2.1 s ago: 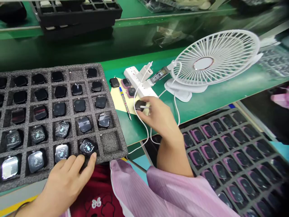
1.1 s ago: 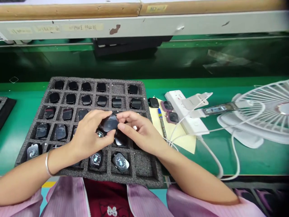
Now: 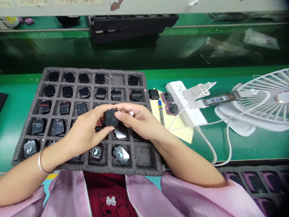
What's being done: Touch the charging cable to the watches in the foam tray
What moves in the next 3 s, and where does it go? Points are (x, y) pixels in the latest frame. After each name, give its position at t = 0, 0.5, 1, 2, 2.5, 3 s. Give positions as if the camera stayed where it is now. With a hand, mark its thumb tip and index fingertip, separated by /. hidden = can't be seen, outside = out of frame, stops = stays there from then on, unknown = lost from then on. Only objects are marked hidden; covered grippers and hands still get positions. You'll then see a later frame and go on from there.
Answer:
black smartwatch body: (111, 118) (111, 119) (115, 125) (118, 127) (117, 120) (119, 123)
white charging cable: (171, 129) (174, 130) (180, 132) (178, 133) (174, 132) (175, 132)
left hand: (110, 125)/(116, 109) (114, 129)/(112, 112) (118, 132)/(118, 114) (121, 137)/(122, 117) (116, 133)/(121, 101) (116, 135)/(120, 101)
right hand: (111, 113)/(107, 115) (119, 120)/(111, 118) (123, 127)/(102, 117) (127, 129)/(101, 118) (124, 119)/(105, 107) (129, 123)/(108, 112)

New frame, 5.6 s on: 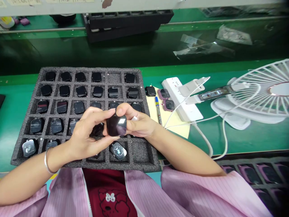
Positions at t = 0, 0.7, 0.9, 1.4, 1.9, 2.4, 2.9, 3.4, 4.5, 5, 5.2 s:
black smartwatch body: (116, 125) (115, 122) (114, 122) (115, 122) (114, 122) (109, 114) (105, 111) (94, 106) (94, 105) (94, 107) (91, 103)
black smartwatch body: (150, 91) (150, 91) (150, 91) (150, 91) (150, 91) (150, 91) (149, 88) (112, 111) (110, 115) (112, 117) (122, 112)
white charging cable: (166, 127) (168, 127) (169, 127) (168, 127) (169, 128) (184, 127) (164, 135) (168, 122) (166, 128) stops
left hand: (119, 137)/(118, 112) (119, 135)/(119, 108) (118, 134)/(119, 108) (118, 135)/(119, 108) (118, 133)/(119, 108) (111, 124)/(107, 103) (110, 123)/(101, 104) (107, 116)/(93, 97) (108, 115)/(96, 95) (110, 119)/(96, 95) (103, 112)/(93, 92)
right hand: (124, 123)/(105, 115) (123, 121)/(108, 112) (124, 120)/(108, 112) (123, 122)/(114, 114) (124, 123)/(112, 113) (128, 107)/(110, 99) (146, 93)/(151, 92) (112, 119)/(113, 100) (114, 127)/(100, 106) (119, 125)/(103, 111) (131, 116)/(109, 106)

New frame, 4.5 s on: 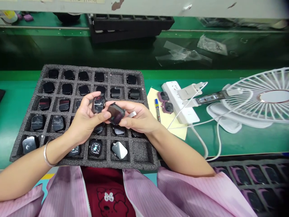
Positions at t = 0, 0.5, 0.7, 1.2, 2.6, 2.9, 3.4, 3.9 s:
black smartwatch body: (98, 104) (99, 105) (96, 101) (98, 103) (103, 110) stops
black smartwatch body: (116, 113) (119, 115) (129, 110) (128, 114) (129, 111) stops
left hand: (114, 114)/(100, 94) (115, 117)/(100, 93) (108, 110)/(98, 90) (108, 115)/(98, 94) (106, 120)/(107, 100) (109, 120)/(106, 100) (110, 122)/(108, 103) (110, 122)/(107, 103)
right hand: (118, 126)/(104, 105) (124, 123)/(107, 109) (137, 114)/(114, 105) (137, 120)/(114, 112) (138, 115)/(114, 107) (137, 117)/(115, 109) (137, 111)/(114, 106) (136, 111)/(113, 104)

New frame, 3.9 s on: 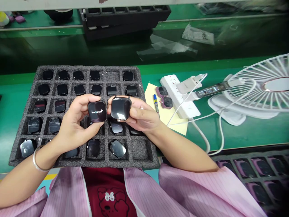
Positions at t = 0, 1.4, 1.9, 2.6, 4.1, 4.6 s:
black smartwatch body: (97, 112) (88, 110) (94, 121) (90, 116) (84, 115) (100, 105)
black smartwatch body: (121, 108) (116, 108) (107, 113) (103, 107) (84, 95) (79, 93)
white charging cable: (169, 124) (172, 125) (171, 127) (172, 127) (159, 136) (163, 131)
left hand: (105, 122)/(100, 103) (107, 120)/(99, 98) (109, 119)/(110, 102) (106, 115)/(103, 97) (73, 78)/(100, 101) (73, 83)/(96, 95)
right hand: (129, 110)/(108, 104) (123, 109)/(106, 109) (114, 116)/(98, 116) (110, 106)/(101, 94) (91, 124)/(84, 118) (100, 106)/(96, 103)

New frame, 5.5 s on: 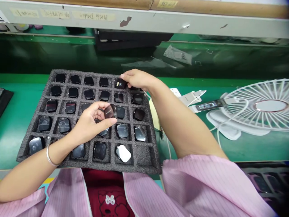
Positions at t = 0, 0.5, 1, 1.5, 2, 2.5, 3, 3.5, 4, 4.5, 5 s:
black smartwatch body: (110, 112) (111, 114) (115, 120) (118, 125) (111, 116) (109, 106) (115, 112) (116, 116) (116, 116) (116, 116) (114, 114)
pink smartwatch body: (167, 103) (167, 103) (167, 103) (167, 103) (167, 103) (167, 103) (166, 100) (161, 99) (159, 99) (159, 100) (164, 102)
white charging cable: (168, 143) (168, 145) (169, 146) (168, 146) (159, 129) (189, 139) (173, 149) (172, 148) (173, 150) (174, 149) (179, 148)
left hand: (118, 121)/(111, 109) (119, 123)/(111, 111) (121, 131)/(116, 115) (123, 136)/(122, 119) (120, 122)/(113, 111) (115, 112)/(111, 101) (121, 121)/(114, 109) (122, 127)/(114, 112) (121, 127)/(114, 112) (120, 127)/(113, 113) (120, 123)/(115, 108)
right hand: (120, 76)/(121, 84) (119, 86)/(115, 82) (122, 80)/(116, 81) (117, 77)/(116, 80) (132, 89)/(128, 89) (127, 107)/(123, 107) (160, 102)/(164, 102) (157, 102)/(159, 98) (158, 105)/(160, 99) (155, 105)/(160, 101) (178, 93)/(176, 91)

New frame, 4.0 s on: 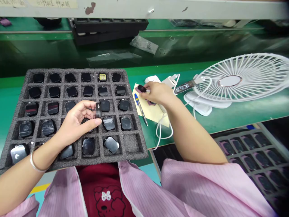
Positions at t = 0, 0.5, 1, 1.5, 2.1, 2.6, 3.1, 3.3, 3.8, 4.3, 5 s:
black smartwatch body: (98, 111) (98, 110) (96, 109) (92, 109) (95, 107) (101, 113) (101, 114) (101, 114) (102, 115) stops
white charging cable: (159, 134) (159, 133) (159, 131) (142, 136) (154, 126) (146, 140) stops
left hand: (103, 121)/(96, 107) (102, 121)/(95, 108) (102, 117)/(97, 103) (97, 115)/(89, 102) (101, 116)/(94, 99) (107, 126)/(97, 108) (108, 125)/(98, 109) (108, 125)/(99, 109) stops
right hand: (141, 94)/(143, 89) (138, 95)/(143, 91) (152, 80)/(151, 79) (106, 113)/(106, 111) (102, 111)/(99, 104) (137, 93)/(138, 89) (140, 90)/(145, 81) (141, 89)/(145, 81) (139, 90)/(147, 85) stops

